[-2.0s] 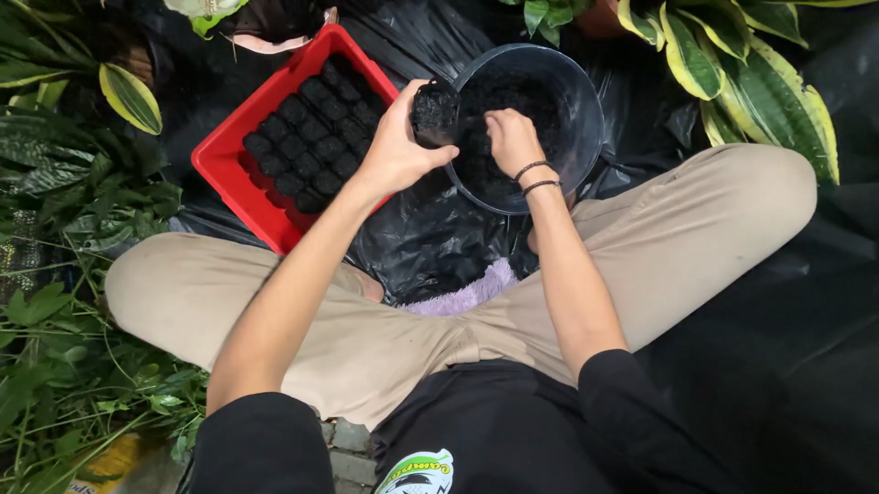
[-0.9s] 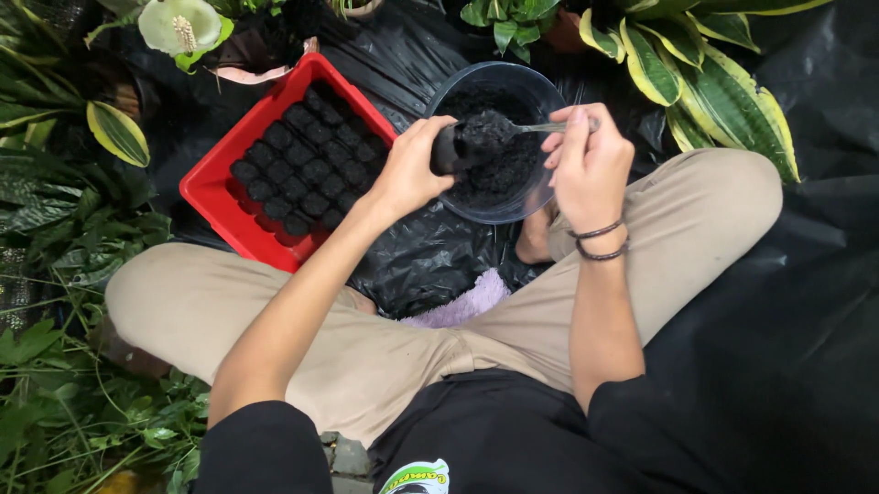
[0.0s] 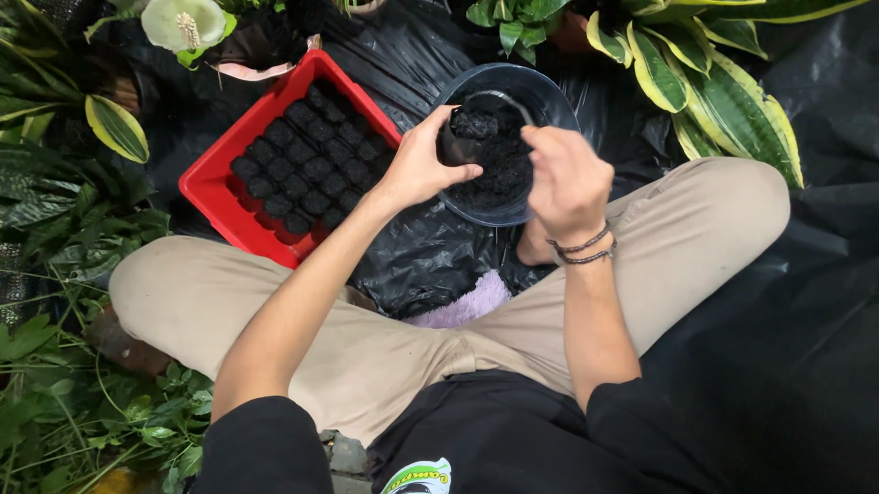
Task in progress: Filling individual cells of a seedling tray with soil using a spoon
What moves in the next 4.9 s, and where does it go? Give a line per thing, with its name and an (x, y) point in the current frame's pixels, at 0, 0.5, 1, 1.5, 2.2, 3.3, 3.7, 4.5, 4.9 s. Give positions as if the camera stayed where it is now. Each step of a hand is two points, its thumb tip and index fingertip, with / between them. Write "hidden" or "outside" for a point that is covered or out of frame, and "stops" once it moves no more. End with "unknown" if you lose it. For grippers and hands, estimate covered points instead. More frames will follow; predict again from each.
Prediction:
small black seedling cup: (467, 136) (462, 148) (459, 151) (453, 149) (443, 150) (449, 158) stops
metal spoon: (516, 107) (543, 117) (528, 122) (505, 139) (507, 145) stops
left hand: (480, 173)/(470, 109) (479, 185)/(478, 118) (471, 185)/(470, 120) (464, 180)/(462, 116) (459, 178)/(453, 125) (456, 186)/(462, 128) (460, 192)/(467, 133) stops
right hand: (534, 150)/(522, 125) (599, 134)/(566, 127) (582, 126)/(554, 124) (550, 127)/(528, 136) (560, 124)/(534, 139) (557, 124)/(533, 138) (549, 127)/(526, 141) stops

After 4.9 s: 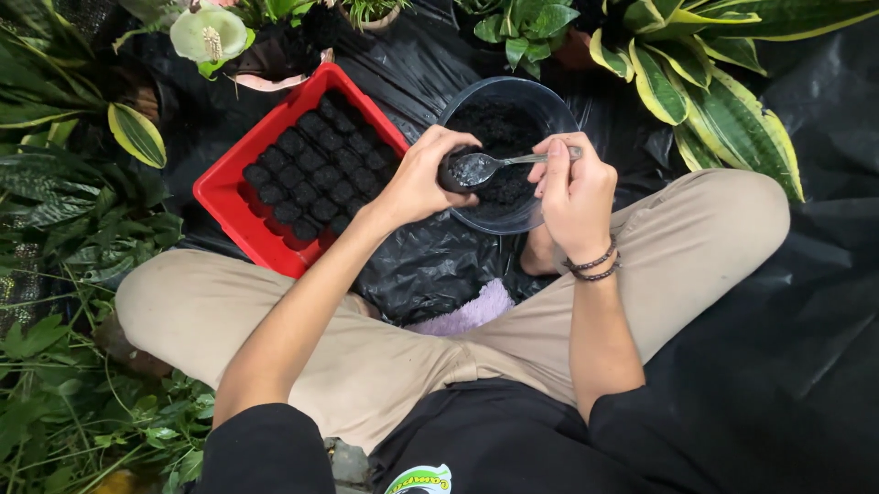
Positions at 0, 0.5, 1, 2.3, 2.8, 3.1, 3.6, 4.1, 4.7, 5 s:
small black seedling cup: (461, 172) (463, 174) (458, 173) (421, 157) (429, 155) (437, 159) (458, 166) (454, 155) (451, 160) (459, 167)
metal spoon: (516, 161) (517, 159) (513, 158) hidden (487, 143) (515, 136) (531, 144) (494, 126) (536, 124) (531, 138)
left hand: (472, 202)/(477, 141) (470, 208)/(475, 147) (468, 207)/(471, 145) (448, 180)/(432, 130) (443, 182)/(438, 127) (444, 186)/(441, 132) (470, 197)/(462, 141) (472, 189)/(464, 131) (473, 191)/(468, 129) (477, 204)/(482, 140)
right hand: (560, 141)/(536, 153) (559, 140)/(538, 151) (555, 137)/(535, 150) (504, 125)/(501, 121) (504, 134)/(496, 136) (549, 121)/(536, 129) (588, 139)/(558, 142) (534, 157)/(511, 140) (595, 141)/(564, 133) (586, 143)/(557, 144)

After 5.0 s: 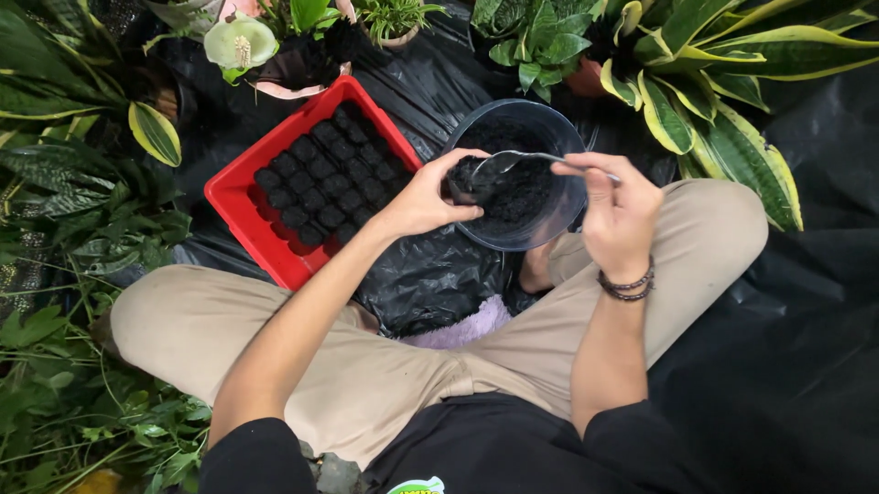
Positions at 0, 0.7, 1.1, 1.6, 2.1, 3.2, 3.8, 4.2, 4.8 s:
metal spoon: (541, 156) (532, 166) (527, 177) (523, 178) (520, 171) (519, 173) (525, 168) (523, 164) (512, 171)
left hand: (482, 217)/(490, 156) (471, 210)/(483, 148) (470, 207)/(471, 155) (464, 203)/(478, 146) (474, 203)/(480, 153) (471, 209)/(478, 151) (467, 209)/(471, 148) (469, 202)/(466, 149) (470, 205)/(475, 154)
right hand: (594, 163)/(565, 164) (589, 164)/(560, 169) (578, 165)/(556, 174) (574, 164)/(550, 173) (572, 159)/(547, 168) (571, 159)/(548, 167) (580, 156)/(553, 165) (576, 154)/(549, 160) (559, 156)/(535, 167)

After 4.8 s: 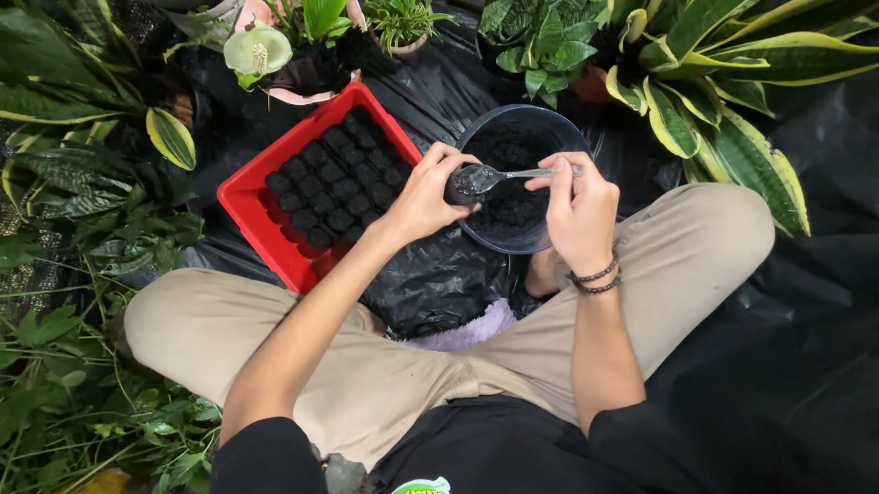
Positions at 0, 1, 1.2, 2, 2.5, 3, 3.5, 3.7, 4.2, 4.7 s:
small black seedling cup: (466, 184) (450, 172) (444, 158) (443, 166) (442, 162) (455, 168) (467, 163) (463, 161) (461, 164) (459, 171)
metal spoon: (518, 174) (554, 143) (531, 142) (504, 157) (493, 163) (541, 156) (524, 144) (515, 142) (529, 137) (529, 158)
left hand: (474, 209)/(480, 158) (466, 206)/(456, 146) (463, 194)/(451, 135) (466, 203)/(451, 138) (454, 195)/(444, 135) (464, 201)/(457, 145) (489, 197)/(474, 140) (489, 192)/(473, 137) (487, 194)/(474, 139) (476, 198)/(470, 146)
right hand: (565, 160)/(541, 171) (602, 147)/(581, 146) (558, 143)/(548, 142) (510, 148)/(508, 147) (520, 151)/(507, 160) (588, 154)/(564, 156) (571, 175)/(553, 157) (564, 184)/(541, 160) (576, 188)/(557, 157) (589, 175)/(559, 169)

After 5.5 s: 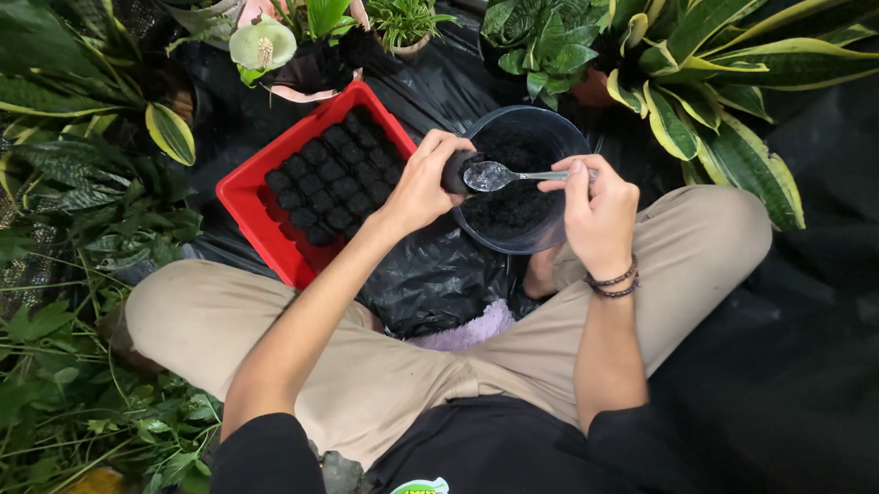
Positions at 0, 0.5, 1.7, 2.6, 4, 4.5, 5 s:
small black seedling cup: (464, 173) (464, 173) (467, 174) (461, 175) (463, 177) (451, 164) (449, 158)
metal spoon: (527, 176) (530, 176) (529, 169) (522, 169) (526, 170) (534, 140) (513, 152)
right hand: (582, 165)/(556, 176) (586, 164)/(557, 174) (580, 160)/(556, 168) (574, 162)/(550, 168) (577, 159)/(552, 166) (566, 152)/(551, 141) (518, 199)/(523, 205)

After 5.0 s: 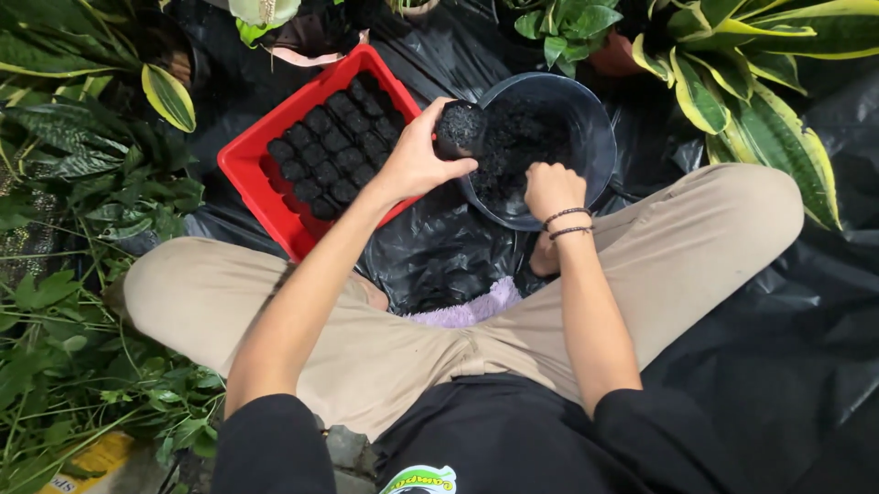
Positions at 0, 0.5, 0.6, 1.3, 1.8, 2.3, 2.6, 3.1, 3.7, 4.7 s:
small black seedling cup: (459, 130) (457, 131) (458, 131) (445, 134) (466, 143) (466, 131) (467, 133) (466, 149) (469, 161) (471, 161)
metal spoon: (527, 124) (514, 131) (512, 129) (503, 138) (545, 127) (520, 116) (542, 115) (532, 146) (523, 157) (537, 151)
left hand: (479, 169)/(471, 109) (477, 165)/(469, 106) (476, 166)/(469, 108) (457, 165)/(449, 112) (473, 174)/(468, 116) (483, 164)/(477, 104) (480, 166)/(476, 105) (464, 174)/(480, 122) (465, 187)/(486, 131) (472, 193)/(487, 132)
right hand: (531, 175)/(536, 181) (524, 134)/(528, 128) (522, 133)/(523, 128) (535, 131)/(519, 137) (608, 131)/(577, 125) (567, 161)/(545, 138) (599, 156)/(575, 133) (586, 149)/(560, 149) (576, 148)/(552, 153) (594, 146)/(567, 153)

